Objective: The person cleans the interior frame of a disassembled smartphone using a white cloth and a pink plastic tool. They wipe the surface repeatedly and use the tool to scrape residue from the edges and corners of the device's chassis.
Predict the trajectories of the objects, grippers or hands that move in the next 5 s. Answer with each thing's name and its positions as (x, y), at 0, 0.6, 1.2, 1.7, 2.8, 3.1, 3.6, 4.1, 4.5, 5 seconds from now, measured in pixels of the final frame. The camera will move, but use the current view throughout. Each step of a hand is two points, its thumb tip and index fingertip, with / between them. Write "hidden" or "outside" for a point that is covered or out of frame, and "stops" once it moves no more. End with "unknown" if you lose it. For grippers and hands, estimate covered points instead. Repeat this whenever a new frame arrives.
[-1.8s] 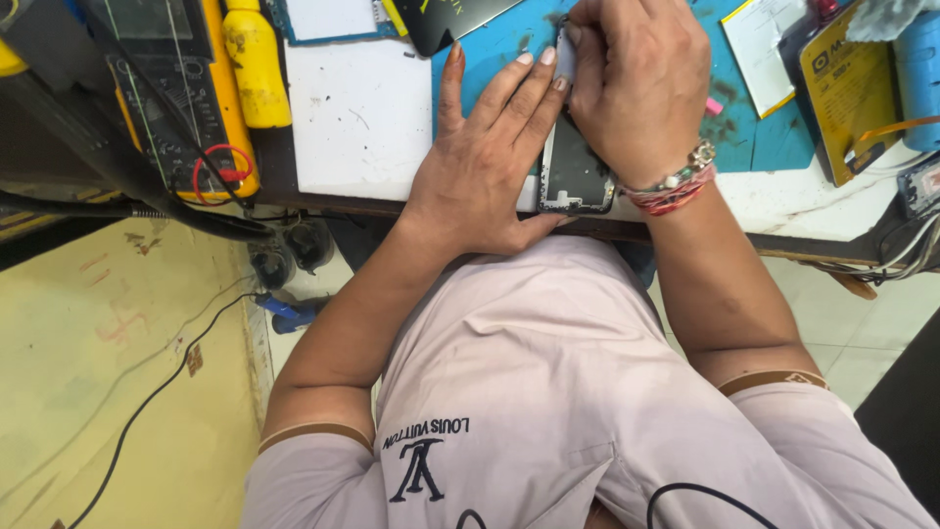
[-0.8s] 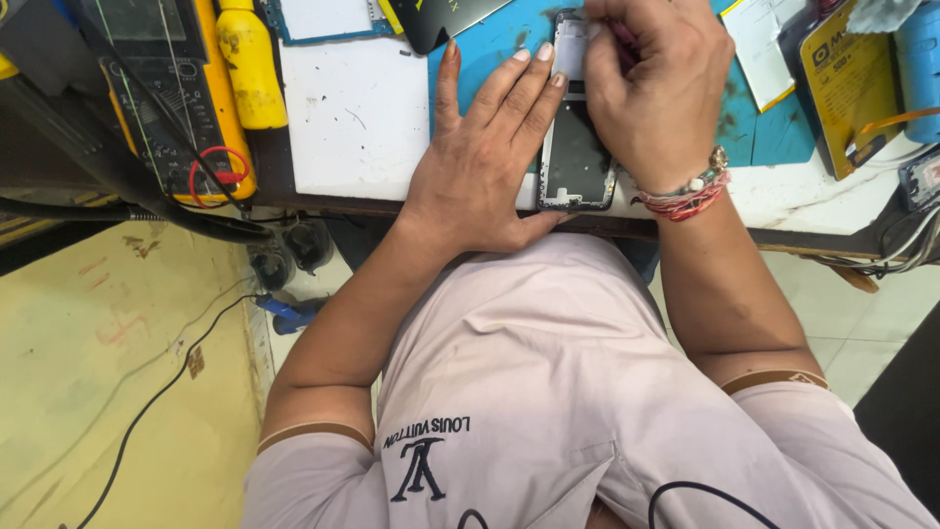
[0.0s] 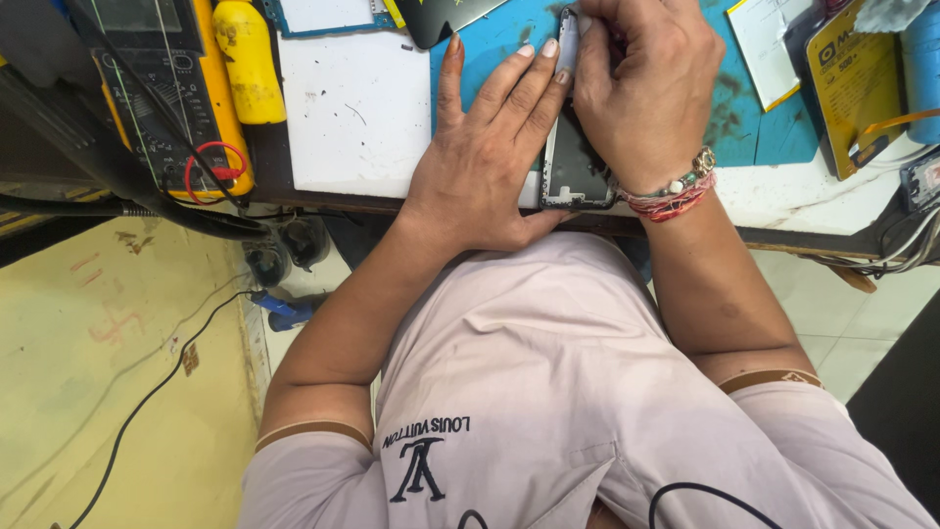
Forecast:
pink-handled scraping tool: hidden hidden (647, 66) hidden (639, 78) (645, 69) (656, 50) (656, 56) (666, 45) (662, 43)
right hand: (598, 19)/(589, 10) (596, 30)/(583, 22) (598, 31)/(580, 22) (608, 37)/(597, 28) (596, 25)/(584, 22) (586, 36)/(574, 31) (599, 28)/(587, 26) (604, 23)/(595, 12) (609, 21)/(609, 18) (617, 29)/(602, 25)

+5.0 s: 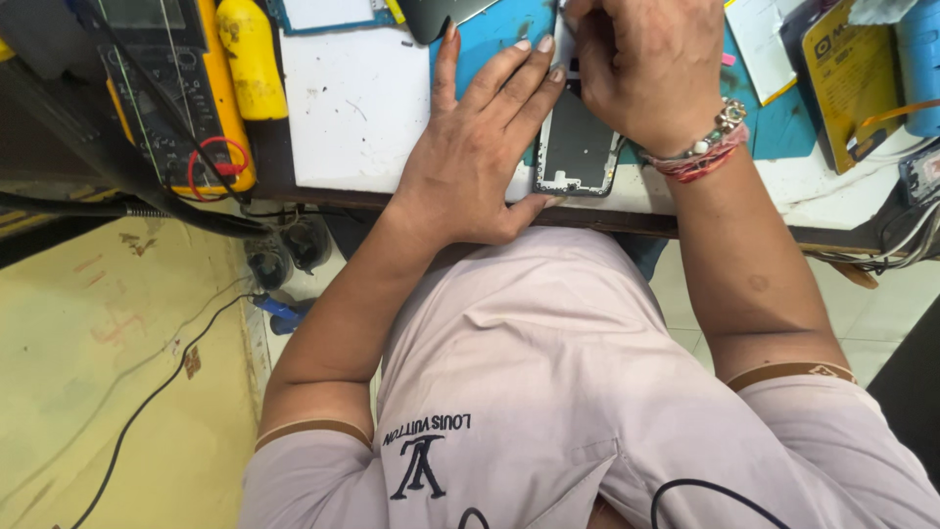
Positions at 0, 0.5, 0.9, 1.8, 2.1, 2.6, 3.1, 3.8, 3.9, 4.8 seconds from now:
smartphone chassis frame: (587, 94) (579, 90) (583, 96) (611, 86) (611, 86) (611, 86) (579, 129) (563, 201) (570, 209) (589, 214)
pink-handled scraping tool: (649, 32) (644, 58) (640, 78) (667, 159) (644, 175) (675, 79) (635, 99) (603, 215) (619, 212) (642, 172)
left hand: (553, 203)/(555, 72) (553, 200)/(549, 75) (561, 201)/(542, 74) (581, 200)/(574, 112) (569, 179)/(565, 174) (562, 141)/(516, 90) (578, 226)/(521, 109) (559, 278)/(515, 189) (565, 284)/(521, 193) (571, 294)/(544, 207)
right hand: (604, 20)/(589, 16) (595, 11)/(592, 6) (578, 71)/(574, 72) (596, 154)/(632, 142) (569, 175)/(610, 163) (633, 65)/(642, 53) (570, 81)/(576, 61) (561, 204)/(552, 186) (573, 193)/(563, 174) (605, 149)/(607, 141)

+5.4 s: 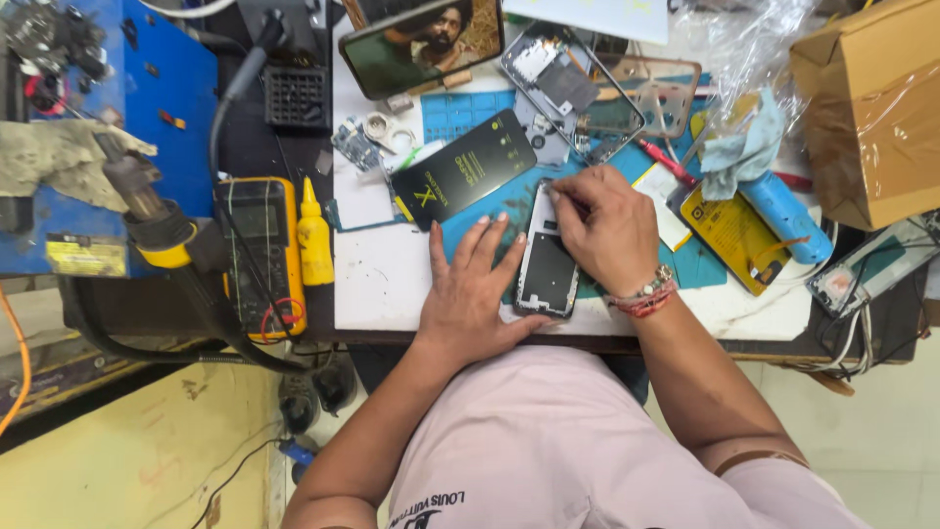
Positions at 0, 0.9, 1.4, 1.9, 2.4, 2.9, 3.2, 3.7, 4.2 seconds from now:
smartphone chassis frame: (554, 250) (570, 209) (571, 191) (568, 186) (566, 186) (571, 188) (570, 186) (572, 188) (561, 187)
pink-handled scraping tool: (596, 217) (613, 167) (615, 150) (613, 155) (603, 180) (595, 218) (593, 248) (600, 195) (608, 141)
left hand: (548, 324)/(519, 240) (558, 287)/(533, 198) (558, 269)/(536, 182) (559, 267)/(535, 180) (557, 269)/(533, 179) (553, 272)/(534, 179) (551, 265)/(533, 181) (548, 268)/(531, 181) (551, 267)/(525, 173)
right hand: (555, 193)/(558, 189) (571, 143)/(571, 135) (576, 126)/(574, 118) (571, 134)/(569, 129) (564, 164)/(558, 157) (552, 207)/(546, 198) (544, 240)/(538, 230) (503, 347)/(484, 337) (577, 121)/(575, 117)

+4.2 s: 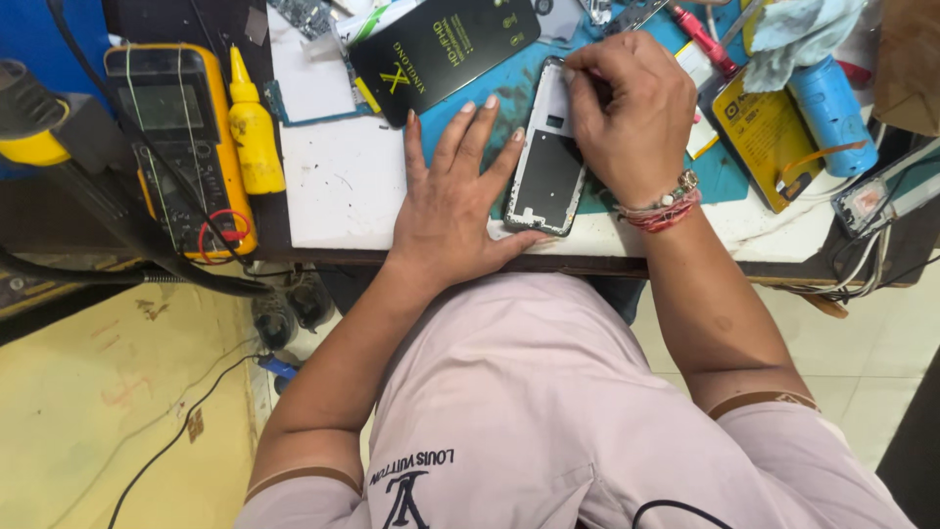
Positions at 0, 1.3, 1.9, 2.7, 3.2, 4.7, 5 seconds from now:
smartphone chassis frame: (560, 148) (558, 144) (561, 148) (559, 143) (558, 146) (575, 166) (576, 166)
pink-handled scraping tool: (614, 96) (595, 175) (605, 177) (577, 230) (644, 175) (563, 155) (565, 153)
left hand: (545, 240)/(518, 133) (534, 238)/(517, 135) (542, 242)/(521, 137) (529, 233)/(517, 135) (573, 240)/(519, 130) (527, 211)/(495, 138) (526, 213)/(496, 139)
right hand: (579, 71)/(578, 65) (541, 180)/(520, 163) (554, 181)/(547, 174) (530, 238)/(509, 217) (613, 154)/(617, 148) (526, 138)/(523, 130) (521, 142)/(517, 138)

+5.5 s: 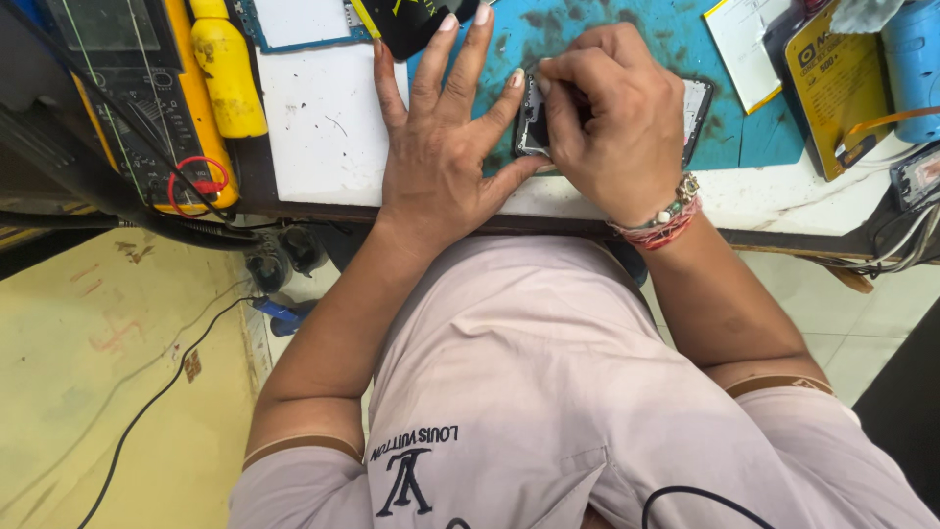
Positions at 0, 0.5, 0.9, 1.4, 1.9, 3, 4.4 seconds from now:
pink-handled scraping tool: (605, 103) (613, 102) (615, 94) (618, 100) (604, 109) (602, 106) (601, 128)
right hand: (552, 77)/(554, 69) (560, 80)/(552, 75) (565, 90)/(543, 84) (559, 93)/(550, 93) (550, 76)/(553, 73) (544, 81)/(546, 76) (540, 115)/(542, 113)

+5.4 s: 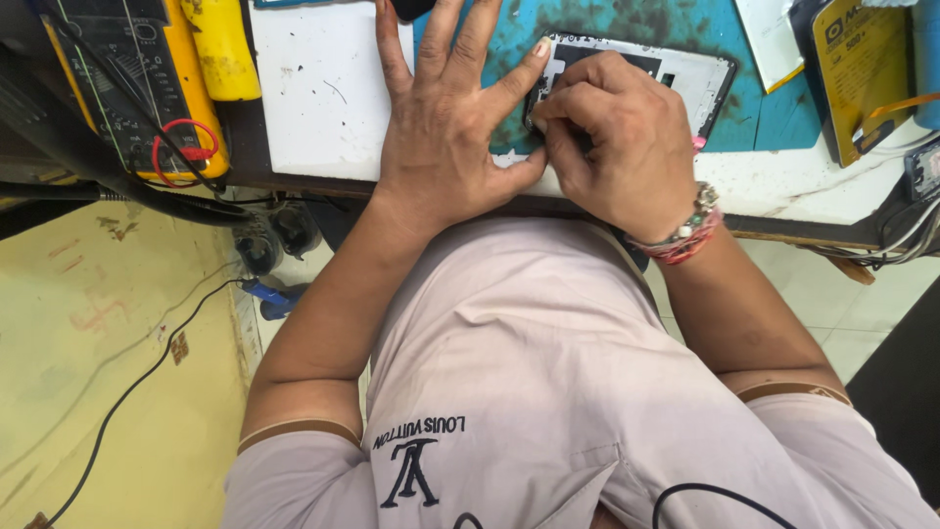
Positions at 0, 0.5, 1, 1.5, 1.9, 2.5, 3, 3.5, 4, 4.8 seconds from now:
pink-handled scraping tool: (617, 129) (612, 131) (620, 122) (639, 111) (631, 118) (626, 115) (649, 103) (642, 77) (639, 74) (631, 86)
left hand: (540, 147)/(546, 53) (533, 149)/(543, 50) (532, 149)/(547, 50) (535, 151)/(552, 53) (540, 152)/(554, 57) (534, 152)/(549, 53) (549, 144)/(527, 27) (560, 148)/(534, 55) (556, 140)/(534, 62) (545, 141)/(533, 63)
right hand: (548, 118)/(551, 119) (549, 121)/(544, 115) (550, 127)/(545, 123) (564, 133)/(559, 130) (561, 127)/(552, 123) (558, 109)/(556, 103) (612, 84)/(613, 80) (592, 50)/(591, 43) (582, 61)/(571, 55) (580, 46)/(584, 44)

